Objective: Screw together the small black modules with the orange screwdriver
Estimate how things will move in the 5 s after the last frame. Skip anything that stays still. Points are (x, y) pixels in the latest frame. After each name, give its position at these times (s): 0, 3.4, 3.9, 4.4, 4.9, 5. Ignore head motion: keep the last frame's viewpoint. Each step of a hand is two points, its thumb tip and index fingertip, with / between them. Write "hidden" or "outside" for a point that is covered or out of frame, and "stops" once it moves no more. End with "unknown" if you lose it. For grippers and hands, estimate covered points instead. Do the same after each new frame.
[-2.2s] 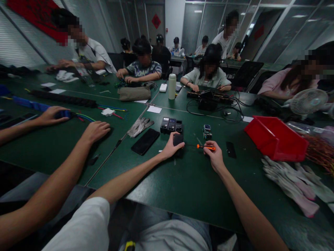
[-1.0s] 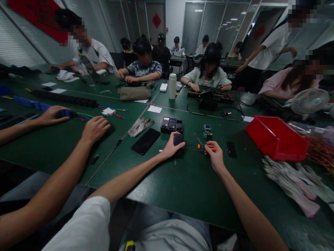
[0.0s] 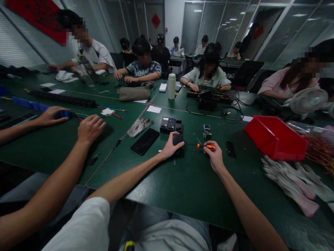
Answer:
small black module: (178, 144) (161, 124) (168, 126) (174, 126) stops
small black module with label: (164, 125) (164, 125) (175, 127) (180, 127) stops
small black module: (171, 125) (171, 125) (182, 128) (187, 128) stops
black module housing: (178, 127) (178, 127) (189, 129) (193, 129) stops
left hand: (184, 143)/(179, 134) (167, 118)/(163, 117) (173, 121)/(169, 120) (176, 121)/(177, 118) stops

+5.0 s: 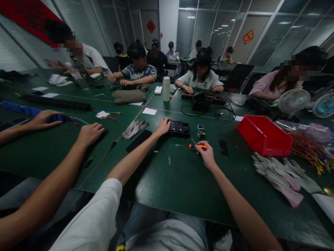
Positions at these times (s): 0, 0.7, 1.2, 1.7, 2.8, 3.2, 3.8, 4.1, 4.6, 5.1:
orange-handled screwdriver: (197, 146) (189, 150) (186, 153) (186, 154) (189, 148) (186, 151) stops
black module housing: (186, 130) (186, 130) (186, 130) (190, 134) (181, 158) (179, 160) (178, 161) (178, 161) (176, 160) (173, 155)
green circuit board with components: (201, 132) (201, 132) (201, 132) (201, 132) (201, 132) (200, 132) (201, 132) (196, 149) (188, 158) (183, 155)
left hand: (170, 121)/(171, 120) (171, 121)/(172, 119) (187, 137)/(190, 123) (192, 144)/(197, 125) (183, 173)/(187, 148) (182, 174)/(186, 149) (182, 174)/(185, 148) (181, 174)/(184, 148) (180, 173)/(182, 146) (178, 166)/(183, 150)
right hand: (196, 146)/(198, 145) (191, 151)/(192, 149) (189, 156)/(189, 153) (189, 157)/(189, 153) (193, 148)/(193, 145) (199, 139)/(201, 125) (198, 141)/(201, 125) (194, 161)/(198, 139) (186, 171)/(189, 148) (182, 166)/(184, 145)

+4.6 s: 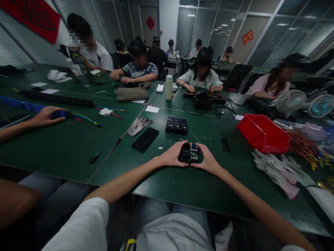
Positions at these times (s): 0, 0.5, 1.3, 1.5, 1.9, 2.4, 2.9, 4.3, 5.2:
black module housing: (185, 153) (182, 150) (181, 149) (181, 150) (181, 150) (181, 150) hidden hidden (180, 149)
flat black cover plate: (225, 144) (225, 144) (216, 147) (212, 150) (209, 154) (209, 156) (209, 156) (207, 152) hidden
left hand: (187, 167)/(189, 142) (185, 161)/(190, 145) stops
right hand: (193, 165)/(195, 143) (189, 160)/(191, 140) (212, 151)/(212, 143) (208, 155)/(209, 145) (205, 156)/(206, 148) (206, 144)/(206, 145) (205, 144)/(205, 144) (211, 155)/(210, 155) (191, 160)/(193, 139)

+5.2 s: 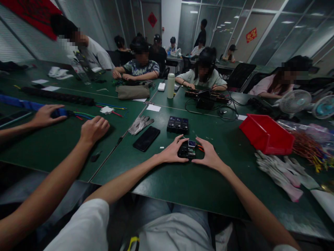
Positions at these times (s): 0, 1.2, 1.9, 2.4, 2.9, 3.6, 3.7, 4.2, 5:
black module housing: (183, 150) (182, 146) (182, 142) (182, 145) (180, 147) (181, 148) stops
left hand: (187, 162)/(190, 140) (188, 151)/(185, 136) (181, 140)/(182, 131) (183, 142)/(186, 138) (185, 144)/(186, 140) (187, 147)/(187, 138) (188, 148)/(187, 138) (190, 149)/(189, 139) (190, 151)/(189, 139)
right hand: (194, 161)/(196, 139) (193, 162)/(196, 145) (192, 161)/(197, 140) (192, 158)/(202, 138) (189, 158)/(194, 140) (186, 159)/(191, 140) (187, 159)/(192, 141) (187, 160)/(192, 142) (187, 160)/(190, 143)

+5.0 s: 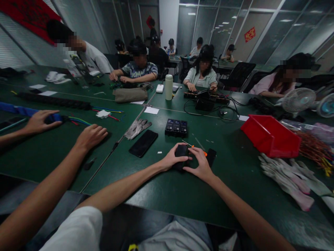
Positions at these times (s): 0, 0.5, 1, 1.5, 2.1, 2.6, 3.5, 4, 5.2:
black module housing: (181, 157) (181, 155) (181, 156) (182, 149) (188, 154) (190, 155) stops
green circuit board with components: (186, 157) (186, 156) (182, 153) (182, 147) (189, 152) (191, 153) stops
left hand: (188, 159)/(187, 145) (188, 158)/(186, 142) (183, 150)/(183, 141) (182, 146)/(180, 142) (185, 152)/(185, 143) (186, 154)/(188, 145) (188, 156)/(190, 148) stops
right hand: (185, 168)/(188, 149) (185, 166)/(188, 147) (183, 171)/(187, 147) (193, 158)/(194, 146) (194, 154)/(194, 148) stops

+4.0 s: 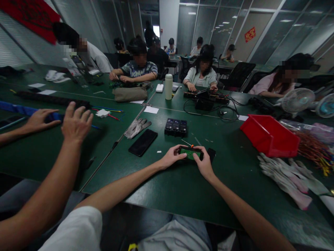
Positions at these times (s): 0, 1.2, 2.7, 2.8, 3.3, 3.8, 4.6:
black module housing: (189, 155) (190, 155) (181, 147) (181, 147) (182, 147) (185, 151) (184, 156)
green circuit board with components: (190, 154) (190, 154) (182, 144) (182, 144) (183, 145) (186, 149) (183, 151)
flat black cover plate: (211, 155) (211, 155) (211, 155) (209, 157) (210, 156) (207, 149) (186, 158)
left hand: (187, 155)/(189, 148) (187, 155)/(189, 149) (179, 144)/(181, 143) (179, 145)/(182, 144) (179, 146)/(182, 144) (183, 152)/(182, 142) (187, 162)/(187, 149)
right hand: (195, 154)/(194, 148) (194, 154)/(194, 148) (207, 155)/(209, 141) (208, 160)/(209, 142) (207, 164)/(206, 142) (213, 147)/(203, 140) (189, 161)/(188, 152)

